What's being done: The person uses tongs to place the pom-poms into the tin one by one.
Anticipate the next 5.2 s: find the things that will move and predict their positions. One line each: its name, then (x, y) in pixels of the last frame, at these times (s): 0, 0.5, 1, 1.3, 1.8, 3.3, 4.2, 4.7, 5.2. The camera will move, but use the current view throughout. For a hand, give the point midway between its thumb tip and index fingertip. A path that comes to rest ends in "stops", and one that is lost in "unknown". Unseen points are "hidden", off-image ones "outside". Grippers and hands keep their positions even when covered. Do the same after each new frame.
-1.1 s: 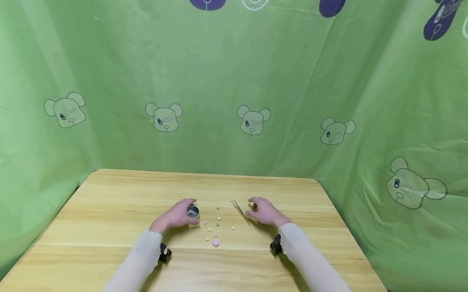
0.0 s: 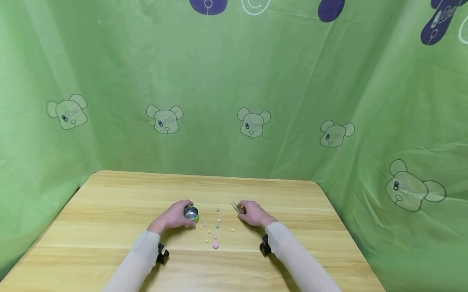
metal tweezers: (239, 210) (239, 210) (247, 212) (249, 218) (244, 224) (241, 230) (239, 227) (233, 216) (223, 208)
small yellow pom-pom: (233, 230) (233, 230) (233, 230) (233, 230) (233, 230) (230, 233) (228, 228) (222, 217) (212, 209)
right hand: (248, 210) (250, 210) (258, 213) (260, 218) (256, 225) (253, 230) (251, 226) (245, 217) (234, 209)

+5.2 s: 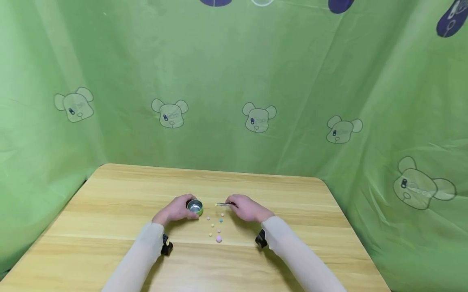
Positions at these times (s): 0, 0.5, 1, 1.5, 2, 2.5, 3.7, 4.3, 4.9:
metal tweezers: (227, 204) (213, 201) (208, 202) (208, 199) (223, 196) (232, 200) (232, 203) (229, 202) (219, 199)
small yellow pom-pom: (216, 204) (202, 202) (198, 203) hidden hidden hidden hidden hidden hidden
small teal pom-pom: (222, 204) (222, 204) (222, 204) (222, 204) (222, 204) (222, 204) (222, 205) (219, 204) (209, 201)
right hand: (238, 204) (225, 201) (221, 202) (221, 199) (236, 196) (243, 200) (243, 203) (240, 202) (231, 200)

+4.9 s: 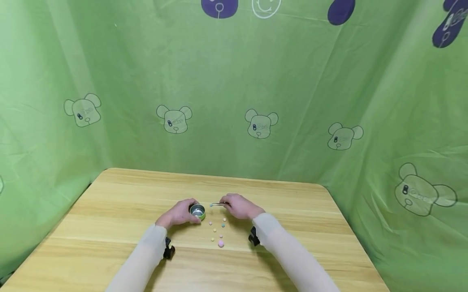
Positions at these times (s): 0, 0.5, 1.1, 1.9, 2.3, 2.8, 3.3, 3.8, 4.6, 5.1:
metal tweezers: (221, 204) (214, 204) (211, 207) (211, 206) (211, 207) (224, 218) (232, 234) (232, 238) (232, 237) (231, 234)
small teal pom-pom: (211, 205) (204, 206) (201, 209) hidden hidden hidden hidden hidden hidden hidden
right hand: (233, 204) (226, 204) (223, 206) (223, 205) (224, 205) (237, 218) (244, 233) stops

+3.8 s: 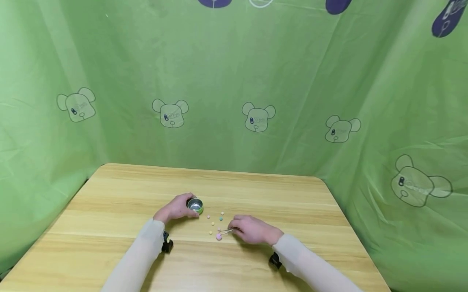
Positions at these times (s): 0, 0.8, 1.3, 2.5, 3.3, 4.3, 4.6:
metal tweezers: (230, 231) (230, 230) (228, 227) (218, 202) (210, 201) (212, 202) (216, 202)
large pink pom-pom: (219, 237) (219, 236) (218, 233) (207, 206) (200, 205) stops
right hand: (242, 230) (241, 230) (241, 227) (230, 202) (222, 200) (225, 202) (228, 201)

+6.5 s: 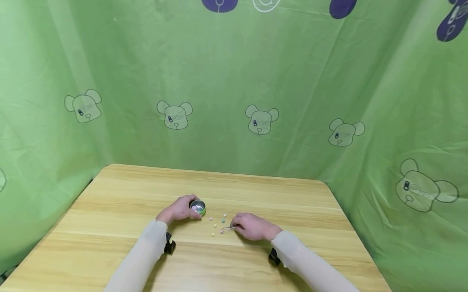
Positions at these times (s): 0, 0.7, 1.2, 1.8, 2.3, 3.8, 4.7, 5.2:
metal tweezers: (232, 228) (231, 225) (229, 213) (224, 203) (217, 202) (218, 208) (225, 228) (224, 230)
small pink pom-pom: (222, 232) (221, 227) (219, 215) (213, 204) (207, 203) hidden hidden hidden
right hand: (243, 226) (243, 224) (242, 213) (236, 203) (229, 202) (230, 207) (237, 227) (235, 229)

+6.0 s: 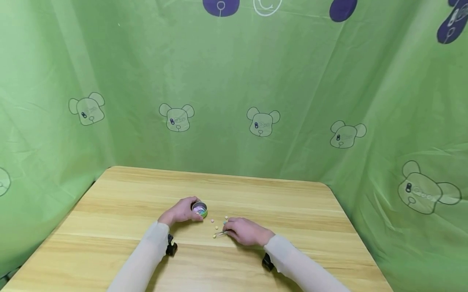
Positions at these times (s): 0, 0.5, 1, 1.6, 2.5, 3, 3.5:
metal tweezers: (224, 232) (226, 225) (228, 213) (225, 204) (215, 201) stops
small yellow pom-pom: (214, 236) (216, 229) (218, 215) (214, 205) (205, 203) (203, 206) hidden
right hand: (237, 231) (238, 224) (240, 213) (236, 204) (227, 201) stops

